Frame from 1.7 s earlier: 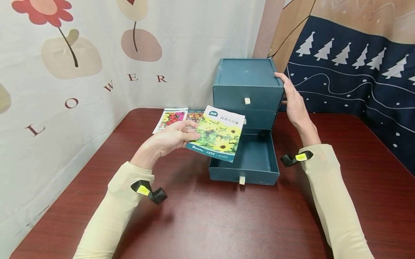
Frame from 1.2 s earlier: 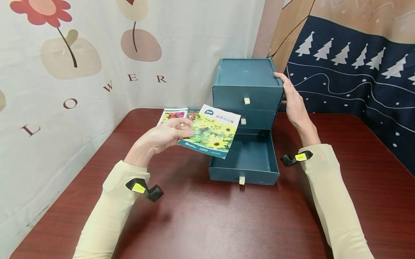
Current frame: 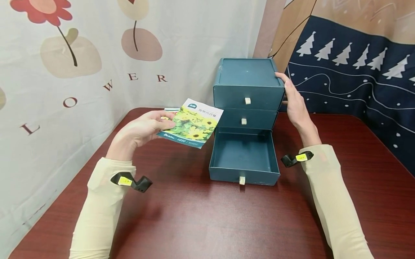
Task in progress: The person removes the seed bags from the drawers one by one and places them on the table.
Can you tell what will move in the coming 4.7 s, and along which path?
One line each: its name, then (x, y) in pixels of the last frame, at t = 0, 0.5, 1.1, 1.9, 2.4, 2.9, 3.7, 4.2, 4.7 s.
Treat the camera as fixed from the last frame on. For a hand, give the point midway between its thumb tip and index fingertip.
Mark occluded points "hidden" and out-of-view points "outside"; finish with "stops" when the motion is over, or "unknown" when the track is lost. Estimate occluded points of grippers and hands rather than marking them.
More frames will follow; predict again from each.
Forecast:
yellow sunflower seed packet: (193, 123) (186, 121) (181, 117) (169, 110) (162, 110) (160, 109) (155, 108) (151, 114) (148, 119)
left hand: (171, 122) (165, 120) (160, 118) (149, 113) (142, 112) (139, 111) (134, 112) (130, 117) (128, 121)

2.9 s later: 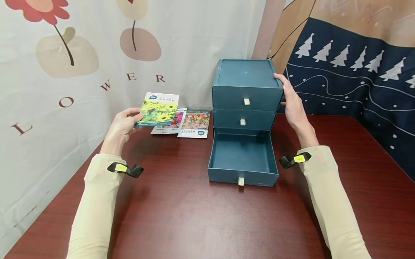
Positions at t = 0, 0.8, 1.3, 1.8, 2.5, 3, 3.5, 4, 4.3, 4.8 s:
yellow sunflower seed packet: (158, 109) (154, 109) (150, 114) (147, 119) stops
left hand: (138, 111) (132, 113) (129, 117) (126, 121) (126, 121) (126, 123) (124, 124) (122, 122) stops

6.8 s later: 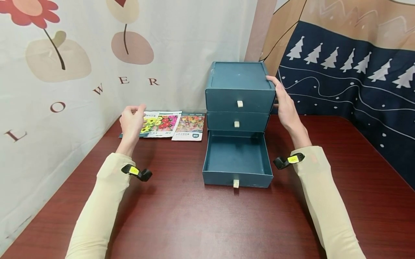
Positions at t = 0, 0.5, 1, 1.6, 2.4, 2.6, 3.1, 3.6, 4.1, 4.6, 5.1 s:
left hand: (136, 106) (142, 105) (154, 106) (166, 106) (179, 110) (185, 114) (193, 119) (203, 127) (210, 136) (219, 151) (226, 165)

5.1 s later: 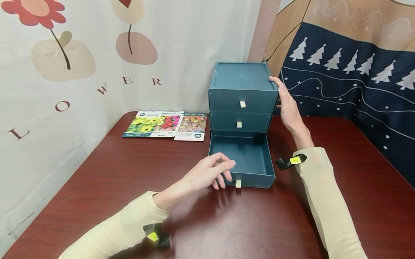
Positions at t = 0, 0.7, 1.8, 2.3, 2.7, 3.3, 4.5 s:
teal drawer with cream pull tab: (240, 162) (240, 162) (240, 162) (241, 161) (241, 159) (241, 155) (239, 149)
left hand: (228, 166) (234, 186) (234, 193) (235, 192) (237, 190) (236, 183) (234, 170)

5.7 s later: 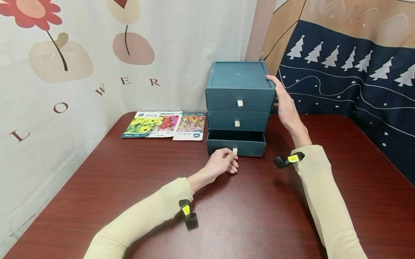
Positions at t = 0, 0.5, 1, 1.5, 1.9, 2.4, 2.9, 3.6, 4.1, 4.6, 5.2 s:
left hand: (232, 157) (231, 154) (231, 153) (231, 150) (231, 148) (231, 145) (231, 143) (230, 141) (228, 141) (226, 137) (223, 126)

